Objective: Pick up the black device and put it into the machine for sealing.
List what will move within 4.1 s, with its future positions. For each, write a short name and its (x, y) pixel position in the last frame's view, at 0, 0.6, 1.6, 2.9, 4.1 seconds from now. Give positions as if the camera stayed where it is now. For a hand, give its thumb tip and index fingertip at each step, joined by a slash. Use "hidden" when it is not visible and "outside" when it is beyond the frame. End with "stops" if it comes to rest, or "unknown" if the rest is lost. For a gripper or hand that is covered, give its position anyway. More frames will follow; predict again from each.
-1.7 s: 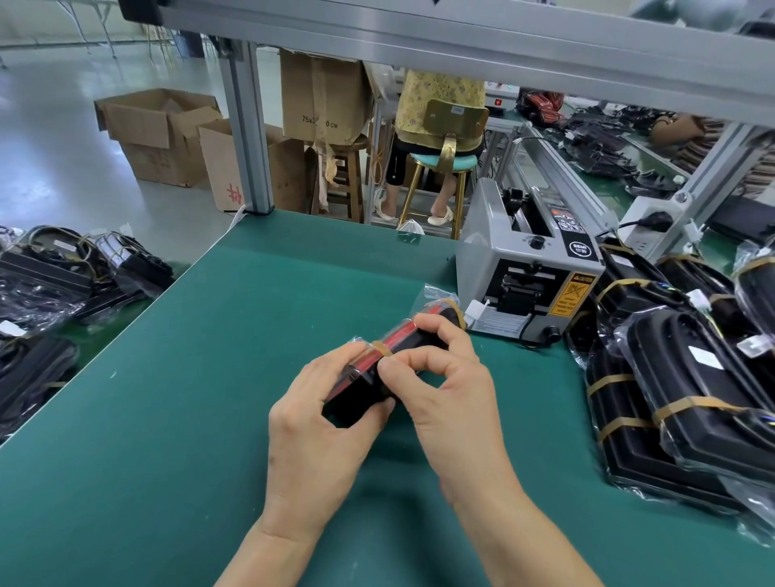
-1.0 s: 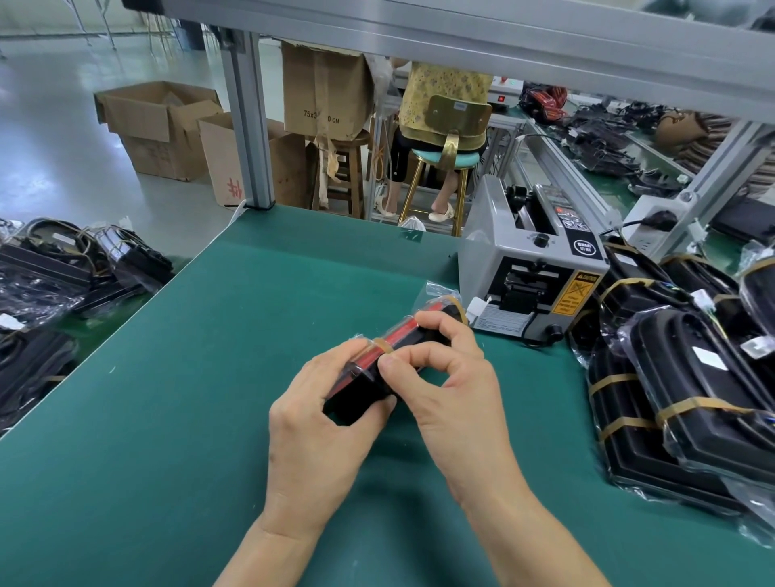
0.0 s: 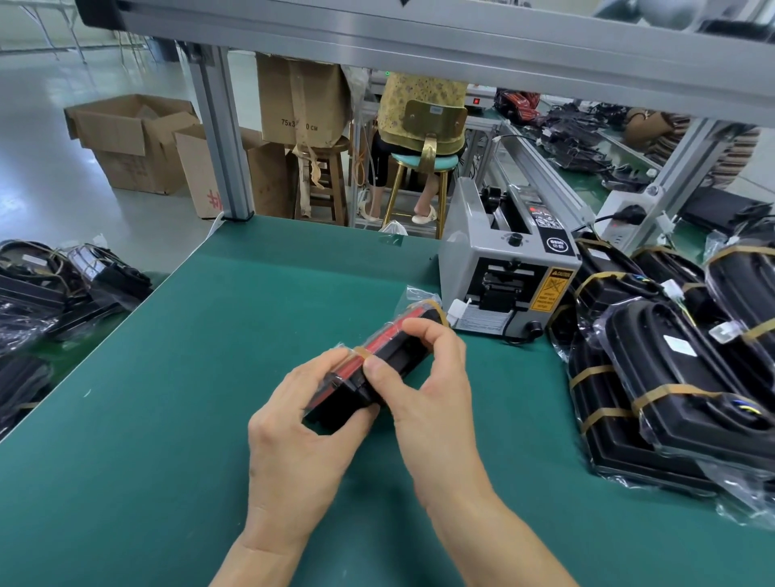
black bagged device with tan bands: (371, 363) (355, 382) (373, 369) (384, 376) (387, 374)
left hand: (368, 410)/(353, 352) (304, 423)/(294, 332) (411, 374)/(396, 343) (414, 381)/(387, 353) (418, 374)/(389, 355)
right hand: (361, 365)/(389, 331) (400, 335)/(391, 339) (523, 291)/(519, 287) (414, 354)/(405, 360) (412, 362)/(404, 373)

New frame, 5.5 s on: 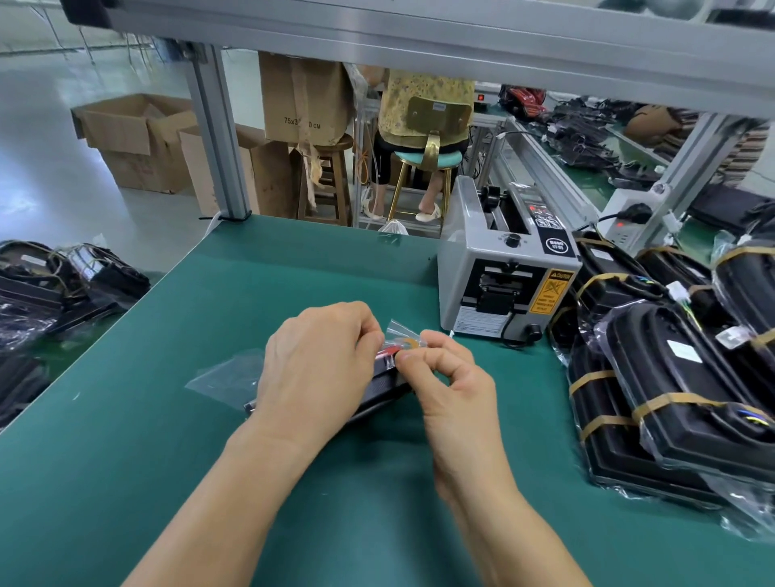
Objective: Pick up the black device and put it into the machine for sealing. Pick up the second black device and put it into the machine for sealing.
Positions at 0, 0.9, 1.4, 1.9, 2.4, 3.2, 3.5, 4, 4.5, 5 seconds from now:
black bagged device with tan bands: (373, 385) (380, 381) (348, 380) (359, 346) (358, 352) (344, 336) (321, 313) (254, 240) (274, 246) (266, 245)
left hand: (373, 320)/(371, 330) (374, 322)/(373, 333) (352, 315)/(350, 332) (343, 337)/(342, 263) (345, 406)/(340, 305) (310, 323)/(308, 249) (286, 346)/(279, 296) (236, 239)/(228, 249) (249, 234)/(243, 241) (318, 289)/(310, 267)
right hand: (394, 353)/(390, 370) (393, 354)/(414, 345) (392, 388)/(424, 320) (390, 376)/(388, 307) (382, 387)/(397, 287) (358, 325)/(355, 245) (341, 267)/(355, 215) (313, 375)/(324, 324) (315, 375)/(323, 327) (344, 377)/(356, 326)

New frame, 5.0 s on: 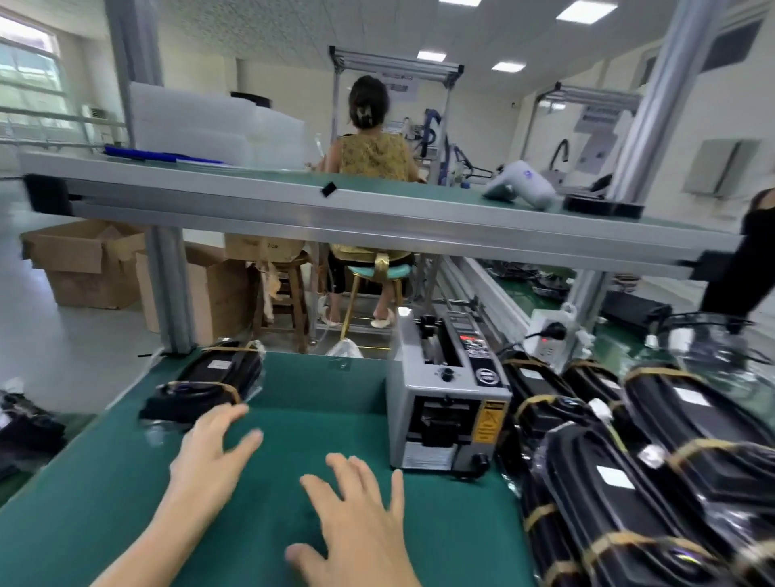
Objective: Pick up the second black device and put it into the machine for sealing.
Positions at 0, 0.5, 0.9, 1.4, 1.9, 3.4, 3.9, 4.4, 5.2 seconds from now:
black bagged device with tan bands: (702, 430) (702, 430) (723, 438) (734, 466) (326, 537) (314, 545) (314, 544) (305, 540) (324, 562)
left hand: (259, 437)/(252, 411) outside/(423, 532) outside/(441, 551) (496, 521)/(457, 437) (338, 557)/(278, 405) (339, 581)/(322, 497) (346, 556)/(326, 486) (340, 573)/(314, 493) (271, 563)/(270, 478)
right hand: (280, 556)/(297, 483) (724, 450)/(774, 401) (702, 423)/(737, 443) (737, 484)/(696, 434) (384, 550)/(385, 465) (464, 427)/(455, 437) (335, 523)/(344, 521) (378, 491)/(376, 484) (363, 570)/(332, 491)

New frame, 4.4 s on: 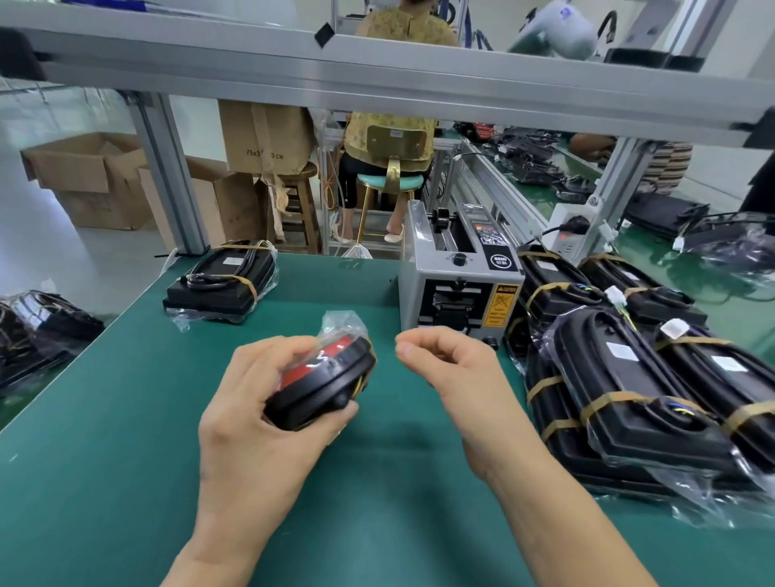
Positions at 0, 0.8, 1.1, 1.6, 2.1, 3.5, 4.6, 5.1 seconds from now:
black bagged device with tan bands: (320, 381) (342, 405) (341, 408) (352, 413) (354, 403) (353, 412) stops
left hand: (354, 411)/(326, 345) (291, 403)/(286, 339) (319, 383)/(325, 373) (333, 446)/(338, 371) (341, 456)/(327, 391) (367, 452)/(337, 394) (359, 443)/(334, 394) (357, 444)/(336, 395)
right hand: (388, 350)/(386, 343) (376, 418)/(345, 355) (335, 416)/(332, 363) (326, 370)/(334, 382) (472, 312)/(467, 317) (345, 411)/(343, 421) (342, 419)/(339, 419) (343, 418)/(346, 423)

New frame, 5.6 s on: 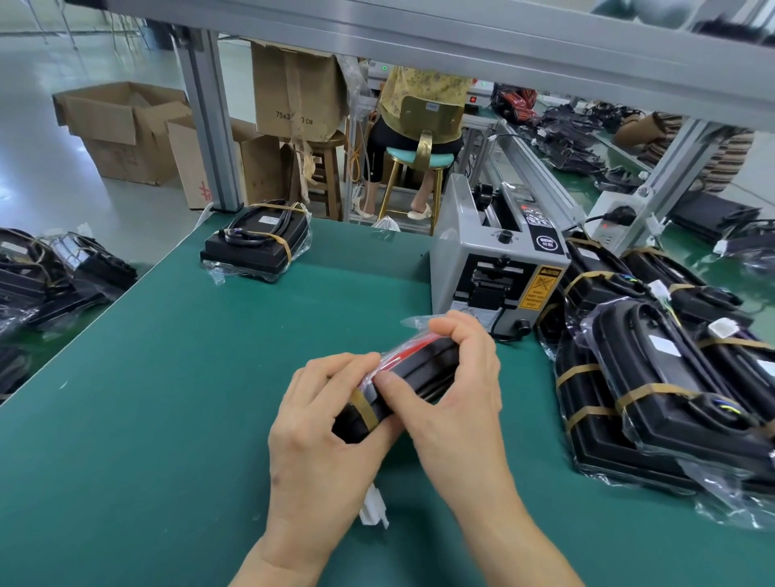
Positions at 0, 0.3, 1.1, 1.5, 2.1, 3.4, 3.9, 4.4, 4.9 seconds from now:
black bagged device with tan bands: (397, 380) (402, 377) (347, 390) (340, 388) (346, 385) (367, 370) stops
left hand: (397, 408)/(384, 357) (403, 418)/(386, 360) (331, 439)/(318, 366) (382, 419)/(393, 343) (384, 376)/(394, 352) (396, 359)/(387, 327) (399, 357)/(383, 320) (401, 361)/(379, 328) (403, 361)/(379, 331)
right hand: (369, 381)/(420, 329) (397, 360)/(437, 322) (415, 393)/(403, 330) (415, 362)/(403, 327) (419, 367)/(402, 343) (504, 280)/(502, 280) (499, 276)/(504, 281) (411, 333)/(419, 354) (402, 333)/(406, 354)

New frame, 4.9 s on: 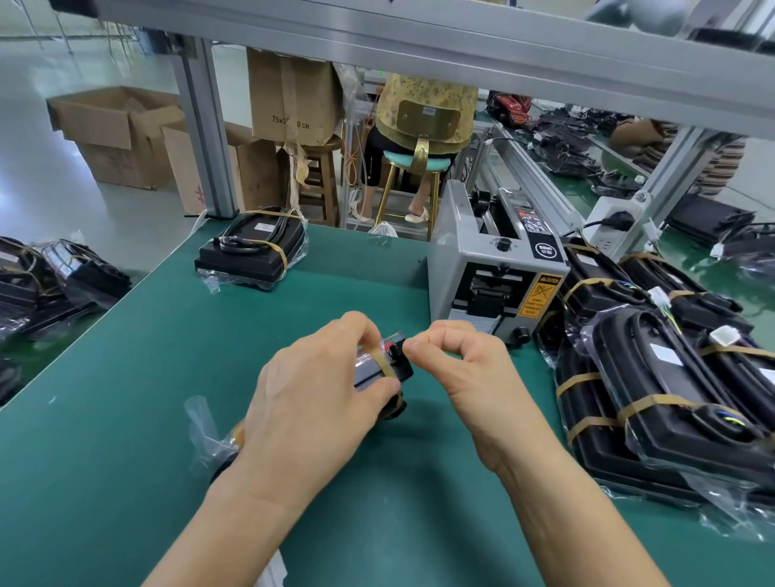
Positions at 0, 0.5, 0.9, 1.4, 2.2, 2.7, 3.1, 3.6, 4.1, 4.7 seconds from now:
black bagged device with tan bands: (361, 381) (360, 381) (362, 381) (366, 382) (367, 378) (357, 364) (379, 349) (378, 358) (404, 367) (410, 347)
left hand: (401, 375)/(377, 344) (399, 376)/(375, 345) (398, 375)/(377, 345) (402, 381)/(391, 349) (402, 384)/(374, 354) (391, 402)/(392, 298) (368, 381)/(347, 275) (390, 383)/(366, 279) (435, 413)/(418, 324) (429, 374)/(422, 317)
right hand: (400, 345)/(404, 368) (399, 348)/(401, 369) (404, 348)/(401, 367) (393, 349)/(403, 370) (376, 356)/(404, 334) (423, 337)/(409, 338) (400, 361)/(460, 235) (391, 384)/(397, 279) (472, 298)/(461, 300) (502, 280)/(497, 292)

